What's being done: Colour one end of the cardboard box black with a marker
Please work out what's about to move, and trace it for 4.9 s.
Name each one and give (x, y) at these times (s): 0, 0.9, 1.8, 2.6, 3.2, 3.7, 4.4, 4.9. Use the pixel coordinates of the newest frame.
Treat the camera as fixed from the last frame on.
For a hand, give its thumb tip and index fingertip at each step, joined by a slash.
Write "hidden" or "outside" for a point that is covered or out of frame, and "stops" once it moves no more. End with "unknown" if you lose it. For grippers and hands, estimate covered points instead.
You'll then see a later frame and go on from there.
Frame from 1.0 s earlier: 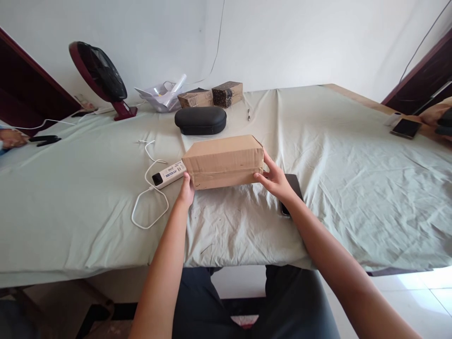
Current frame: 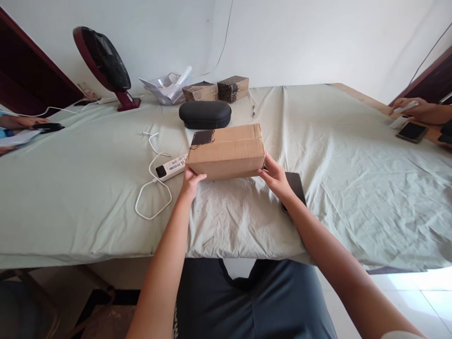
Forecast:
cardboard box with black-inked corner: (226, 153) (231, 154) (225, 158) (220, 166) (215, 163) (213, 164) (232, 181) (248, 221)
black marker pen: hidden hidden (270, 172) (265, 157) (268, 156) (276, 163) (289, 209) (349, 262)
left hand: (208, 173)/(196, 153) (201, 171)/(200, 156) (203, 177)/(201, 150) (195, 170)/(207, 168) (186, 165)/(202, 167) (184, 166)/(199, 166) (235, 211)/(200, 177) (255, 249)/(227, 209)
right hand: (257, 170)/(260, 147) (261, 173)/(271, 141) (251, 183)/(247, 158) (266, 166)/(264, 170) (265, 164)/(266, 168) (265, 167)/(267, 166) (257, 190)/(268, 196) (309, 230)/(317, 232)

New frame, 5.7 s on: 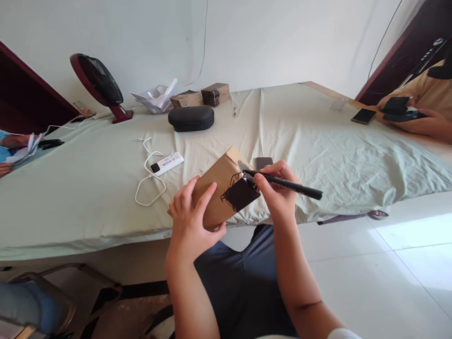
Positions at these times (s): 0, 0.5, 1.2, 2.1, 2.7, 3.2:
cardboard box with black-inked corner: (223, 188) (210, 183) (203, 178) (198, 169) stops
black marker pen: (285, 184) (287, 184) (249, 216) (243, 144) (239, 148) (237, 154)
left hand: (218, 216)/(215, 182) (209, 216)/(193, 181) (209, 212)/(177, 178) (210, 200)/(177, 183) stops
right hand: (255, 172)/(261, 176) (261, 175)/(269, 180) (224, 210)/(232, 209) (238, 149)/(240, 153) (236, 155)/(239, 161) (233, 161)/(242, 164)

